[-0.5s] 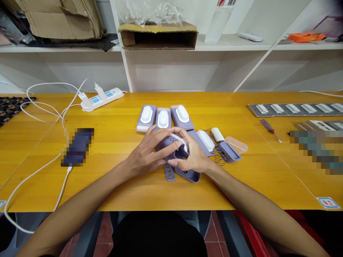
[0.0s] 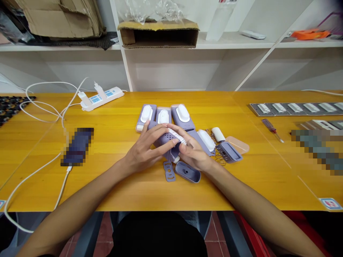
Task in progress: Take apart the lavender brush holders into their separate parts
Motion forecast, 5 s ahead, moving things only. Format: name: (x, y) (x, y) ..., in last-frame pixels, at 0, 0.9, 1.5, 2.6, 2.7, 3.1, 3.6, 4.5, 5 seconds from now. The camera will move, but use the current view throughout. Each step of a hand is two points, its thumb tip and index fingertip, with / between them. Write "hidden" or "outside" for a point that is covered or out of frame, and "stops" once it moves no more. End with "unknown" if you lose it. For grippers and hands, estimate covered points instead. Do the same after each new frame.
lavender brush holder body: (168, 145) (151, 138) (148, 136) (153, 140) (156, 142) (160, 144) (154, 139) (140, 132) (141, 132)
white oval brush: (177, 136) (159, 142) (158, 140) (164, 145) (166, 148) (171, 151) (173, 145) (170, 150) (149, 180)
left hand: (166, 150)/(177, 144) (145, 126)/(155, 119) (143, 124)/(148, 115) (156, 144)/(154, 117) (158, 152)/(158, 120) (168, 170)/(166, 130) (163, 161)/(157, 123) (129, 116)/(134, 113) (132, 119)/(135, 113)
right hand: (178, 147)/(164, 124) (162, 153)/(168, 122) (194, 120)/(178, 124) (159, 156)/(166, 131) (158, 159)/(166, 133) (162, 160)/(168, 141) (163, 154)/(171, 138) (171, 155)/(160, 143) (149, 185)/(146, 184)

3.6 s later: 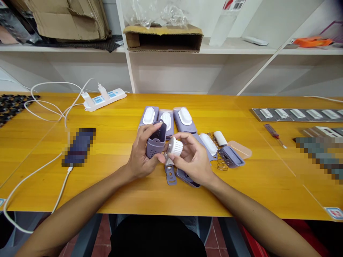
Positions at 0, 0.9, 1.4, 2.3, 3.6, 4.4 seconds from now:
lavender brush holder body: (156, 141) (141, 134) (141, 134) (143, 149) (171, 147) (180, 155)
white oval brush: (175, 148) (171, 153) (149, 182) (161, 162) (194, 174) (200, 173)
lavender oval tray cap: (188, 178) (188, 178) (188, 178) (199, 166) (216, 169) (216, 169)
white lint roller: (175, 160) (175, 160) (175, 160) hidden (191, 156) (195, 155)
clear plastic roller cover: (178, 148) (178, 148) (178, 148) (178, 148) (191, 145) (194, 145)
lavender brush holder body: (202, 146) (202, 146) (202, 146) (202, 146) (210, 145) (213, 145)
white oval brush: (209, 143) (209, 143) (209, 143) (209, 143) (217, 134) (222, 137)
white lint roller: (220, 138) (220, 138) (220, 138) (220, 138) (229, 134) hidden
left hand: (166, 164)/(160, 125) (132, 118)/(137, 115) (135, 120)/(138, 115) (150, 133)/(147, 135) (201, 182)/(198, 150) (159, 130)/(159, 109)
right hand: (166, 156)/(174, 140) (173, 157)/(162, 145) (150, 187)/(147, 186) (155, 173)/(153, 156) (211, 153)/(212, 135) (224, 124)/(221, 117)

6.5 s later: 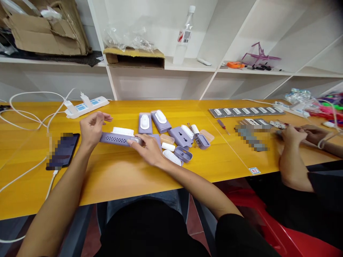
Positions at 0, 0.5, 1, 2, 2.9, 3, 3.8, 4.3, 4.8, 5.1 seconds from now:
lavender holder with white brush: (119, 138) (122, 129) (123, 136) (126, 136) (110, 130) (111, 130) (116, 132) (123, 132) (125, 134) (126, 143)
lavender comb end cap: (104, 137) (106, 121) (112, 126) (117, 125) (99, 121) (99, 120) (103, 123) (110, 125) (112, 128) hidden
white lint roller: hidden hidden hidden hidden (120, 140) (121, 140) (129, 142) (138, 144) stops
clear plastic roller cover: hidden (135, 140) (130, 148) (133, 150) (125, 156) hidden hidden hidden hidden hidden
left hand: (103, 111)/(109, 117) (120, 116)/(125, 119) unknown
right hand: (127, 141)/(131, 143) (126, 146)/(133, 129) (129, 151)/(133, 142) (131, 153)/(136, 152) (130, 161)/(124, 153) (131, 160)/(126, 152) (130, 154)/(129, 142) (137, 145)/(137, 139) (137, 146)/(140, 143) (137, 147)/(139, 148)

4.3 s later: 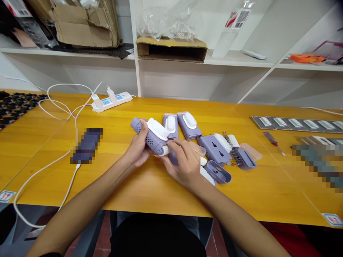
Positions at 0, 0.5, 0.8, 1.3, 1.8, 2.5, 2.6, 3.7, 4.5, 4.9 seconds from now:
lavender holder with white brush: (151, 136) (156, 140) (156, 152) (159, 156) (167, 160) (167, 161) (167, 161) (136, 133) (153, 144) (166, 150)
white lint roller: (165, 150) (171, 150) (169, 152) (174, 155) (178, 156) (179, 157) (179, 156) (164, 153) (165, 153) hidden
right hand: (163, 152)/(165, 144) (165, 153)/(169, 150) (165, 156)/(167, 157) (171, 156)/(169, 153) (173, 157)/(172, 153) (174, 159)/(173, 154) (178, 157)/(175, 153) (160, 156)/(162, 144) (169, 147)/(166, 148) (182, 148)/(176, 143)

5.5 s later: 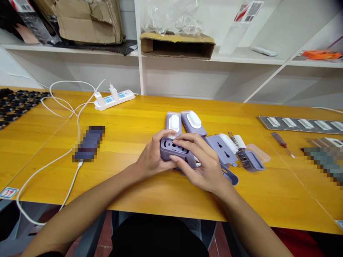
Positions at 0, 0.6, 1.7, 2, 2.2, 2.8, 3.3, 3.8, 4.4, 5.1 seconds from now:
lavender holder with white brush: (175, 151) (184, 134) (173, 145) (174, 150) (173, 150) (167, 156) (162, 157) (155, 159) (153, 159) (150, 162)
lavender comb end cap: hidden (164, 145) (178, 140) (184, 149) (184, 150) (181, 157) (173, 157) (175, 157) (179, 151) (171, 151)
left hand: (182, 164)/(171, 131) (178, 153)/(167, 123) (184, 157)/(179, 138) (185, 165)/(182, 146) (184, 166)/(182, 145) (179, 173)/(182, 152) (171, 174)/(179, 157) (170, 175)/(171, 160) (168, 170)/(169, 155) (171, 164)/(170, 153)
right hand: (175, 157)/(171, 143) (201, 129)/(201, 124) (174, 154)/(179, 134) (172, 157)/(180, 144) (176, 158)/(181, 143) (182, 167)/(181, 153) (176, 167)/(179, 157) (175, 163)/(178, 154) (179, 156)/(180, 145) (167, 166)/(167, 135)

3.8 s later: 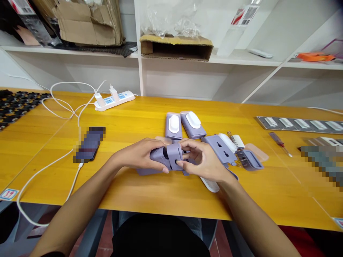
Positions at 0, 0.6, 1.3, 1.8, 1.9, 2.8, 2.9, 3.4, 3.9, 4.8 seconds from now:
lavender holder with white brush: (156, 158) (154, 159) (151, 162) (152, 163) (152, 163) (154, 161) (154, 160) (155, 161) (165, 159) (160, 165)
lavender comb end cap: (175, 156) (180, 151) (172, 150) (174, 150) (174, 150) (177, 148) (177, 148) (178, 147) (184, 146) (186, 145)
left hand: (171, 175)/(171, 160) (169, 170)/(170, 155) (172, 164)/(171, 153) (173, 162)/(169, 153) (174, 162)/(169, 154) (175, 158)/(172, 151) (175, 157)/(172, 150) (174, 158)/(172, 151) (180, 169)/(173, 148) (170, 173)/(175, 150)
right hand: (176, 163)/(178, 154) (179, 155)/(180, 145) (168, 166)/(167, 135) (167, 167)/(167, 132) (167, 167)/(167, 133) (168, 167)/(171, 134) (169, 167)/(171, 133) (170, 161)/(172, 135) (170, 158)/(176, 134) (175, 155)/(183, 133)

